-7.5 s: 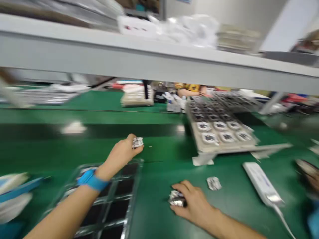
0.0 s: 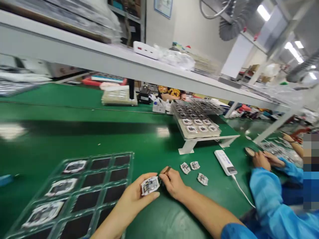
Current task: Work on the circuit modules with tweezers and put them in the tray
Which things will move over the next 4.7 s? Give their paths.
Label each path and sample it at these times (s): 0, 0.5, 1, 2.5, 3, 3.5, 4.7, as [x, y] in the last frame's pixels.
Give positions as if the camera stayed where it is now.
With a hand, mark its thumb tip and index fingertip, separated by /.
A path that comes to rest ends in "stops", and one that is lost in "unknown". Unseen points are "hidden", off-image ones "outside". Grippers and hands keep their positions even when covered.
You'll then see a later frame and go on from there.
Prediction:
metal tweezers: [165, 173] [176, 170] [171, 177] [175, 177] [188, 160] [165, 185] [176, 177]
white circuit module: [150, 185] [152, 186] [156, 187] hidden hidden hidden [60, 224]
white circuit module: [185, 168] [185, 168] [185, 168] [185, 168] [174, 177] [157, 189] [154, 189]
left hand: [159, 190]/[158, 175] [154, 183]/[158, 178] [158, 180]/[161, 181] unknown
right hand: [161, 173]/[161, 180] [171, 170]/[174, 172] [163, 180]/[166, 178] [166, 176]/[163, 173] [174, 166]/[182, 164] [157, 194]/[161, 188] [162, 183]/[166, 182]

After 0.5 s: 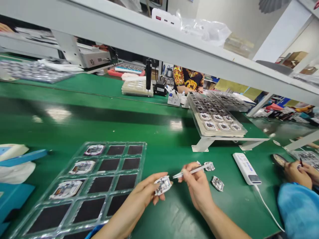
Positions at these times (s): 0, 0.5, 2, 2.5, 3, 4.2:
metal tweezers: [190, 171] [184, 177] [188, 178] [202, 159] [176, 184] [190, 179]
white circuit module: [162, 185] [167, 188] hidden hidden hidden [65, 213]
white circuit module: [197, 165] [197, 165] [197, 165] [185, 173] [167, 185] [164, 184]
right hand: [184, 171]/[187, 172] [174, 179]/[177, 177] [178, 175]/[175, 171] [186, 164]/[195, 162] [167, 192]/[172, 187] [173, 183]/[177, 182]

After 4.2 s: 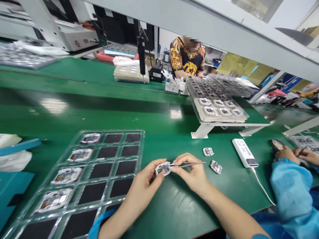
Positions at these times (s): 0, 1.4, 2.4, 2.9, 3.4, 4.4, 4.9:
white circuit module: [163, 169] [167, 174] [165, 172] [167, 171] [169, 170] [165, 172] [165, 173]
left hand: [166, 172]/[166, 162] [170, 175]/[172, 167] [167, 168]/[168, 166] unknown

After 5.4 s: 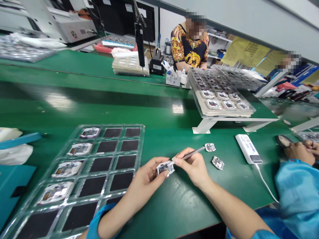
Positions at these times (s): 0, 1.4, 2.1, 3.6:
left hand: [171, 173]/[170, 163] [167, 163]/[167, 161] [165, 164]/[170, 163] [167, 169]/[171, 160]

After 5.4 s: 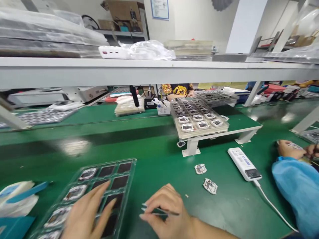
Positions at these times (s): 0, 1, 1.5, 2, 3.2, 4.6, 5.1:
metal tweezers: [160, 210] [177, 180] [170, 181] [169, 180] [171, 179] [168, 181] [169, 183]
white circuit module: [181, 143] [159, 169] [146, 192] [147, 194] stops
right hand: [142, 216]/[148, 215] [163, 182]/[167, 182] [157, 185]/[162, 185] [155, 185]/[162, 186] [158, 184]/[165, 183] [158, 183]/[164, 183] [153, 187]/[161, 186]

